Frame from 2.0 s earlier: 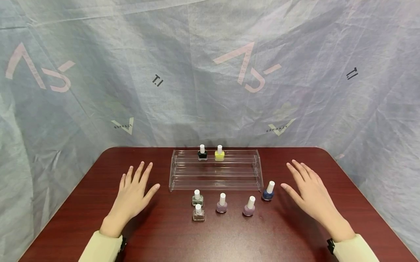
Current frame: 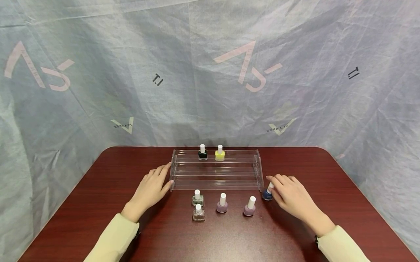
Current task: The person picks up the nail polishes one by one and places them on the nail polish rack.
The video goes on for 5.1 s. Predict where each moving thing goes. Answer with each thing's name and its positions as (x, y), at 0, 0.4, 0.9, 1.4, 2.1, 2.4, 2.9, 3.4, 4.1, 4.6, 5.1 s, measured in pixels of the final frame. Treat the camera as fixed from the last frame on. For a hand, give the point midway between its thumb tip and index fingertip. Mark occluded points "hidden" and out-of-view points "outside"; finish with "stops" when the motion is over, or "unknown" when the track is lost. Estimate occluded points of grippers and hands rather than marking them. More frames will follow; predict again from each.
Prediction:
dark blue nail polish bottle: (268, 192) (268, 192) (268, 192) (269, 192) (271, 188) (271, 185) (267, 177) (259, 170) (249, 160) (246, 153) (242, 150)
right hand: (270, 184) (270, 185) (270, 186) (271, 187) (274, 183) (274, 180) (270, 171) (262, 165) (251, 155) (247, 148) (244, 145)

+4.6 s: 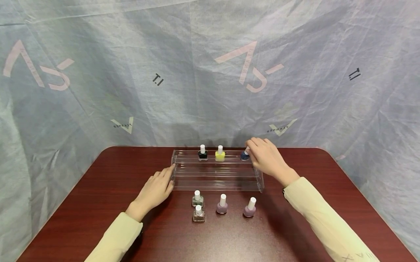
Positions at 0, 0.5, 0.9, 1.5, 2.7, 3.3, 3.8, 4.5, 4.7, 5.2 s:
right hand: (248, 148) (244, 146) (244, 147) (243, 149) (239, 147) (239, 147) (243, 144) (247, 150) (246, 153) (245, 165)

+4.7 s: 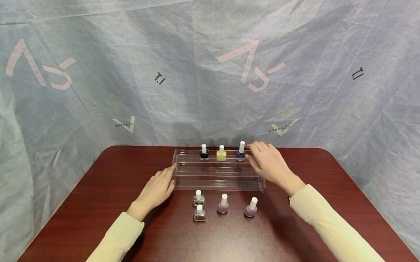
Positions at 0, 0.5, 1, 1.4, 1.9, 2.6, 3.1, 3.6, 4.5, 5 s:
right hand: (248, 153) (247, 164) (249, 173) (250, 181) (249, 189) (250, 198) (250, 201) (250, 202) (251, 199) (249, 194)

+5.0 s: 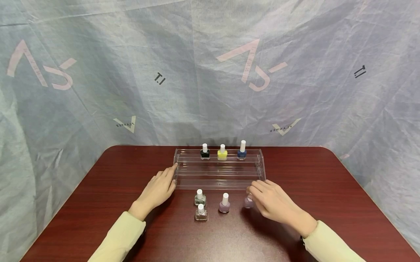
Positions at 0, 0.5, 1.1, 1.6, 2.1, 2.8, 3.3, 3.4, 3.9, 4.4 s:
mauve nail polish bottle: (249, 201) (246, 192) (241, 183) (232, 175) (224, 169) (216, 163) (213, 162) stops
right hand: (250, 194) (247, 185) (242, 176) (234, 169) (224, 163) (218, 158) (214, 156) stops

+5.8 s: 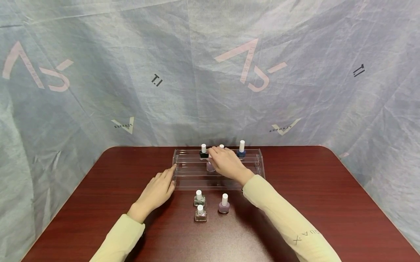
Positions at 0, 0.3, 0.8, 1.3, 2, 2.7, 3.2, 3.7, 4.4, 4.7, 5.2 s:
right hand: (210, 157) (209, 155) (210, 154) (214, 156) (223, 167) (226, 177) (225, 185) (224, 194) (221, 200) stops

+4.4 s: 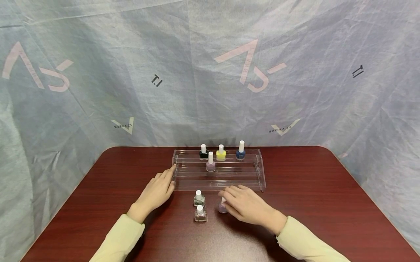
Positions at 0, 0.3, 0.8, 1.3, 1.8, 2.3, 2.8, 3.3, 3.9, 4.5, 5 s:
mauve nail polish bottle: (223, 206) (223, 206) (223, 206) (224, 207) (224, 206) (226, 202) (229, 194) (231, 185) (233, 175) (235, 166) (234, 164)
right hand: (221, 200) (221, 201) (222, 201) (222, 203) (223, 201) (226, 198) (231, 189) (233, 180) (236, 170) (236, 162) (235, 158)

